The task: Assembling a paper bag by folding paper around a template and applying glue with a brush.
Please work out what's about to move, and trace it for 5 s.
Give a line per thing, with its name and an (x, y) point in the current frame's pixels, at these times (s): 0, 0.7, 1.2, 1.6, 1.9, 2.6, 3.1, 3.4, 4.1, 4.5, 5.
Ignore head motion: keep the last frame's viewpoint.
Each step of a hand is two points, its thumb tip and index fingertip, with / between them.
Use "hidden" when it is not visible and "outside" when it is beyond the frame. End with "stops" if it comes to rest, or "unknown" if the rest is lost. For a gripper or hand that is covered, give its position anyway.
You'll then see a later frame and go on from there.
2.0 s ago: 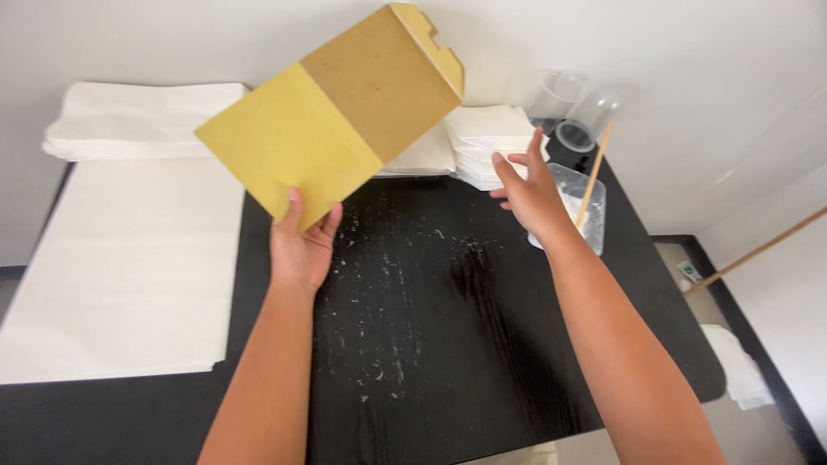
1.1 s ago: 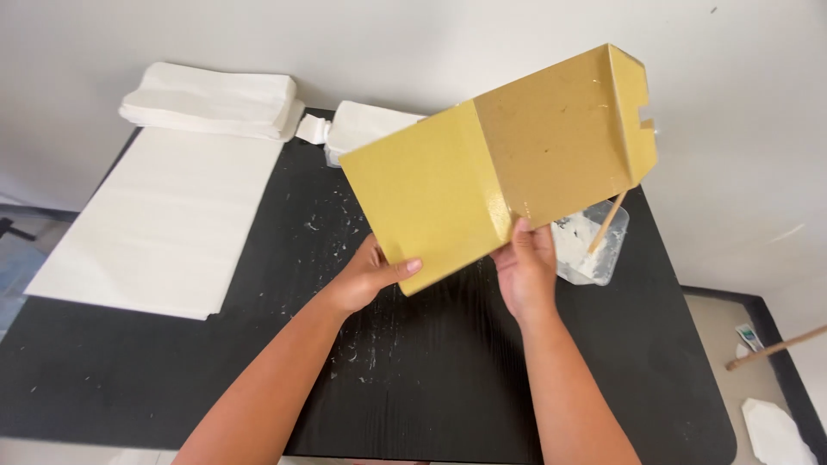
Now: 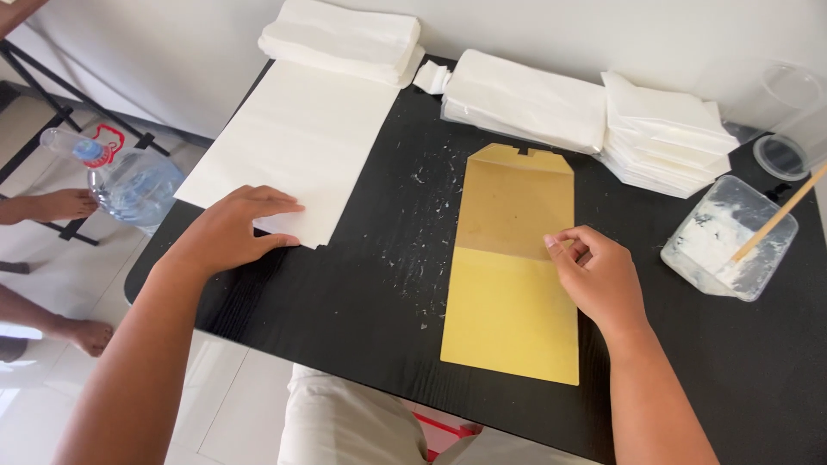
left hand: (297, 243)/(302, 209) (298, 239)/(296, 198) (299, 230)/(296, 201) (276, 212)/(280, 177) (284, 205)/(297, 195) (307, 195)/(306, 180) (307, 193)/(296, 138) (303, 185)/(302, 157) (298, 179)/(299, 159) (289, 181)/(290, 141) (296, 196)/(292, 156)

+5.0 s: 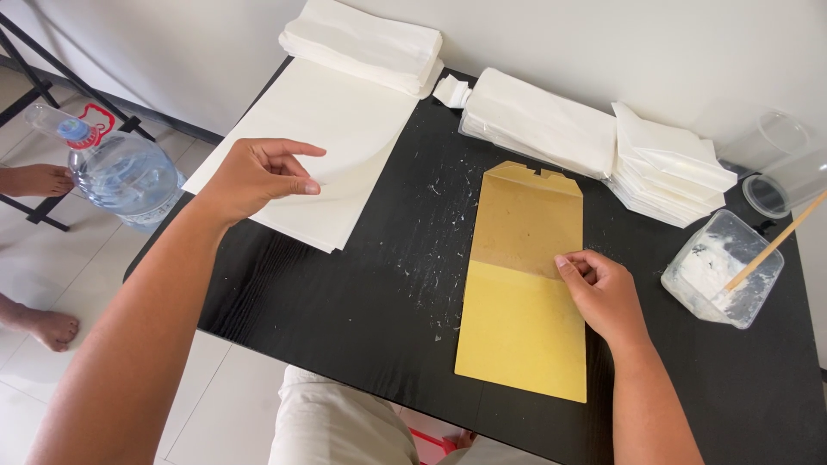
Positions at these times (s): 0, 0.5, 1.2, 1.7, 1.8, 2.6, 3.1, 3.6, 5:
white paper sheet: (310, 137) (316, 135) (304, 128) (291, 120) (289, 118) (292, 114) (292, 111) (267, 118) (587, 237)
left hand: (324, 196)/(322, 155) (323, 169)/(333, 151) (336, 180)/(322, 162) (336, 199)/(323, 177) (333, 197)/(320, 177) (310, 174)/(310, 152) (283, 170)/(302, 162) (233, 159)/(275, 160) (462, 140)/(458, 144)
right hand: (560, 264)/(561, 265) (562, 264)/(560, 265) (511, 253)/(511, 241) (348, 177)/(346, 170) (345, 179)/(343, 176) (350, 144)/(351, 151) (408, 83)/(394, 97) (406, 77)/(393, 82) (777, 217)/(776, 219)

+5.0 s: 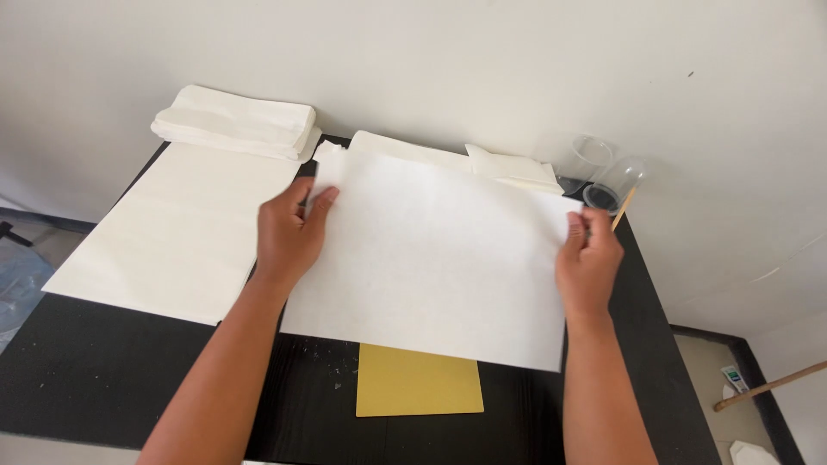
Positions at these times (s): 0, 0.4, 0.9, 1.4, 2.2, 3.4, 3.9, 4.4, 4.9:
yellow and brown cardboard template: (419, 368) (419, 368) (419, 368) (420, 359) (419, 367) (327, 343) (386, 353) (396, 342) (403, 345)
white paper sheet: (437, 256) (419, 241) (422, 253) (420, 248) (415, 254) (416, 270) (408, 256) stops
left hand: (324, 192)/(324, 195) (328, 207)/(329, 209) (349, 217)/(369, 212) (353, 224)/(361, 220) (333, 215)/(341, 216) (317, 202)/(309, 198) (361, 223)/(360, 225) (374, 222)/(381, 217) (377, 233)/(383, 231)
right hand: (576, 213)/(578, 215) (492, 238)/(509, 206) (447, 267)/(455, 241) (450, 263)/(456, 239) (449, 269)/(450, 242) (455, 269)/(466, 245) (466, 268)/(474, 241) (462, 257)/(468, 239) (453, 262)/(467, 236)

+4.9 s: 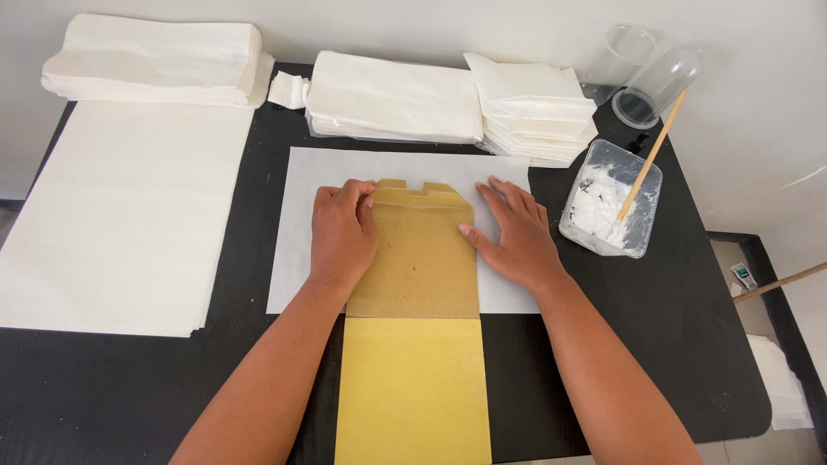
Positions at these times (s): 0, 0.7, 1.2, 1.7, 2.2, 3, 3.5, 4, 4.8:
left hand: (366, 201)/(373, 195) (365, 200)/(374, 196) (364, 200)/(370, 191) (362, 204)/(372, 195) (361, 205)/(371, 196) (362, 203)/(372, 196) (402, 221)/(396, 204) (430, 258)/(418, 205) (433, 260)/(418, 206)
right hand: (464, 224)/(477, 188) (464, 219)/(477, 188) (464, 217)/(473, 189) (463, 218)/(474, 188) (464, 218)/(473, 189) (465, 218)/(466, 200) (465, 217)/(467, 200) (478, 212)/(492, 187) (487, 236)/(506, 200)

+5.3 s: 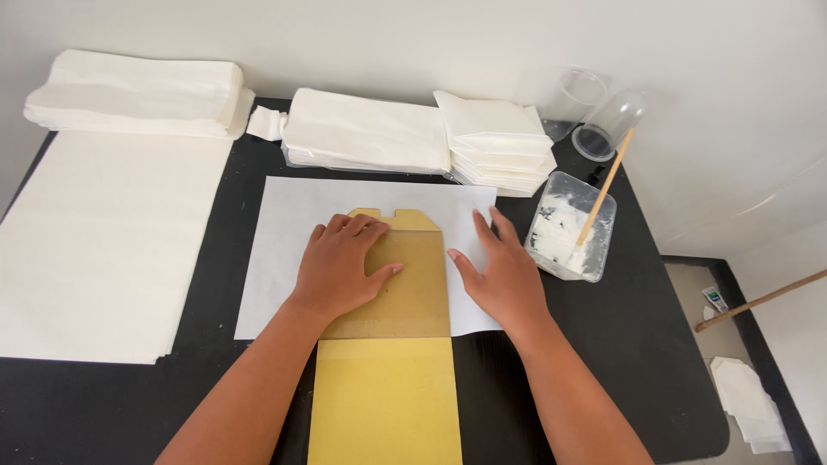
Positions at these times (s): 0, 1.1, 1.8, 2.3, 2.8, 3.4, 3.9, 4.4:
white paper sheet: (377, 256) (377, 254) (376, 253) (366, 253) (357, 256) (359, 252) (357, 253) (362, 261)
left hand: (393, 265)/(387, 232) (393, 265)/(387, 233) (392, 265)/(385, 232) (387, 265)/(383, 231) (389, 262)/(382, 233) (369, 244)/(381, 217) (386, 265)/(387, 226) (390, 270)/(390, 224)
right hand: (453, 252)/(476, 215) (492, 261)/(494, 230) (500, 268)/(506, 230) (477, 257)/(482, 266) (393, 255)/(403, 267) (386, 247)/(385, 261) (403, 277)/(404, 281) (417, 392)/(438, 338)

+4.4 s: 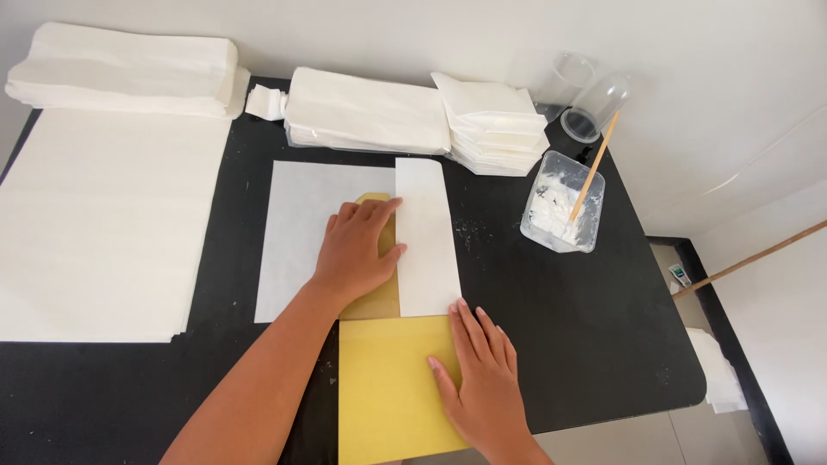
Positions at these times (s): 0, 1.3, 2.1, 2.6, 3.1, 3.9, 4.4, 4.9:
white paper sheet: (372, 239) (391, 273) (398, 275) (392, 272) (403, 277) (404, 275) (400, 271) (396, 272)
left hand: (401, 246)/(399, 202) (484, 252)/(473, 214) (484, 314)/(482, 273) (486, 240)/(474, 204) (469, 364)/(480, 329) (435, 351)/(436, 324) (434, 350)/(438, 323) (439, 344)/(440, 319)
right hand: (433, 359)/(450, 308) (461, 400)/(484, 349) (462, 400)/(483, 348) (462, 400)/(484, 348) (464, 402)/(484, 350) (448, 285)/(451, 247) (418, 236)/(421, 201) (419, 233)/(423, 198)

